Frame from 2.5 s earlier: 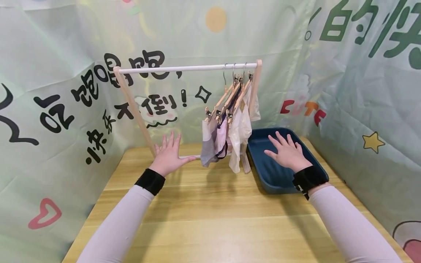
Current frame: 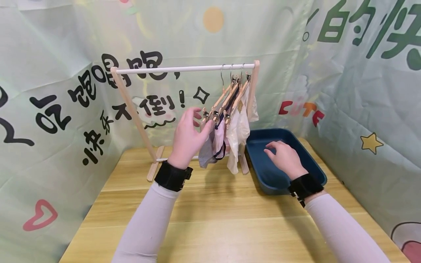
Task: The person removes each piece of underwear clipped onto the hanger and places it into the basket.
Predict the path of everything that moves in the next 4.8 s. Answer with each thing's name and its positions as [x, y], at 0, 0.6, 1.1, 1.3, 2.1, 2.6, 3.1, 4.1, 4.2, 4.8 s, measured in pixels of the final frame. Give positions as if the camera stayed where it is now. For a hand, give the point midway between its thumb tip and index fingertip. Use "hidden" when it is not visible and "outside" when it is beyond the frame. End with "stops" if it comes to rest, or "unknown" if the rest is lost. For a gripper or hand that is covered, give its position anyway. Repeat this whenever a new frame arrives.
wooden clip hanger: [221, 96] [221, 96] [221, 96] [220, 96] [219, 90] [209, 87] [197, 92] [185, 108] [183, 110] [179, 118]
gray underwear with white waistband: [206, 151] [206, 151] [205, 152] [205, 151] [204, 142] [202, 130] [197, 130] [191, 141] [190, 141] [186, 146]
left hand: [210, 115] [212, 113] [211, 113] [210, 111] [204, 105] [193, 104] [181, 112] [165, 132] [162, 134] [158, 145]
right hand: [270, 150] [269, 150] [270, 149] [270, 149] [271, 148] [270, 147] [269, 146] [271, 140] stops

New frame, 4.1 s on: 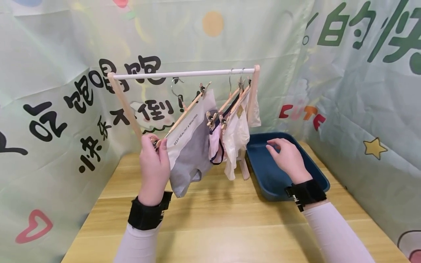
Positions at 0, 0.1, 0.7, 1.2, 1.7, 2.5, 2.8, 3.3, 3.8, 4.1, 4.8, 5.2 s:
wooden clip hanger: [184, 114] [182, 115] [178, 124] [177, 131] [173, 132] [166, 136] [163, 138] [167, 142] [179, 147] [181, 147] [172, 144] [172, 147]
gray underwear with white waistband: [190, 148] [189, 149] [186, 154] [186, 158] [182, 159] [175, 164] [172, 166] [176, 170] [183, 175] [185, 175] [179, 173] [178, 175]
left hand: [163, 139] [161, 141] [156, 152] [154, 159] [147, 159] [128, 164] [122, 165] [122, 168] [132, 171] [134, 172] [123, 171] [123, 174]

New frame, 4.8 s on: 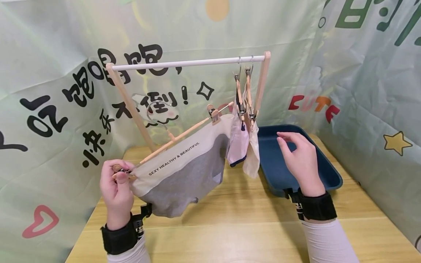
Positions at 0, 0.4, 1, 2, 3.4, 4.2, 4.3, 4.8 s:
wooden clip hanger: [175, 140] [175, 143] [186, 150] [215, 161] [227, 167] [226, 167] [226, 167] [224, 169]
gray underwear with white waistband: [184, 169] [183, 172] [190, 181] [219, 189] [227, 195] [231, 195] stops
left hand: [125, 169] [124, 173] [133, 174] [166, 173] [185, 174] [187, 175] [187, 174] [190, 173]
right hand: [282, 136] [282, 136] [286, 135] [289, 136] [270, 159] [270, 160] [269, 161] [266, 165]

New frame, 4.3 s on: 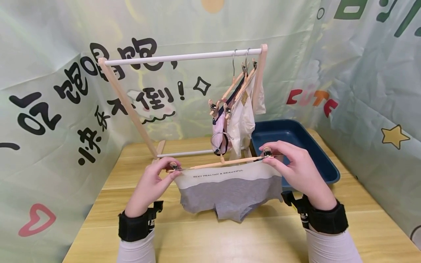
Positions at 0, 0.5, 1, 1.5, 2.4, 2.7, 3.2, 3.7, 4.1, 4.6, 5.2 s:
wooden clip hanger: [223, 163] [220, 165] [219, 167] [215, 170] [214, 173] stops
gray underwear with white waistband: [228, 191] [230, 191] [232, 193] [230, 195] [230, 197] [230, 197] [231, 198] [230, 198] [230, 198] [234, 210] [234, 211]
left hand: [184, 171] [187, 169] [192, 167] [213, 166] [219, 173] stops
right hand: [266, 156] [263, 161] [257, 163] [251, 166] [245, 168] [244, 169] [248, 171] [246, 169] [246, 169] [247, 168] [247, 165]

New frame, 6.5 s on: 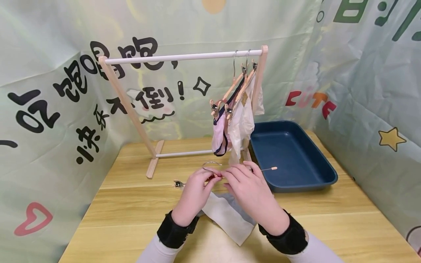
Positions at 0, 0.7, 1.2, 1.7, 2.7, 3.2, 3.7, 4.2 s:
wooden clip hanger: [220, 176] [223, 178] [231, 173] [243, 166] [251, 167] [253, 172] [253, 176] [252, 178]
gray underwear with white waistband: [229, 216] [230, 216] [227, 211] [230, 208] stops
left hand: [225, 178] [226, 180] [206, 168] [202, 168] [209, 168] [212, 170] stops
right hand: [226, 180] [230, 179] [239, 173] [252, 168] [259, 169] [260, 175] [259, 181] [258, 183]

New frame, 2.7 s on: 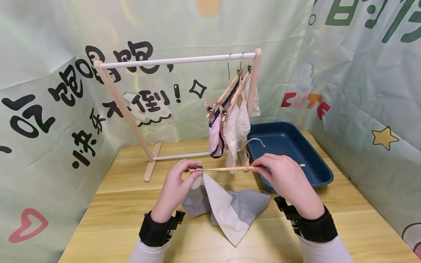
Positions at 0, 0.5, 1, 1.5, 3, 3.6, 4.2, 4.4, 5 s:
wooden clip hanger: [247, 168] [249, 173] [249, 177] stops
right hand: [255, 170] [256, 176] [255, 183] stops

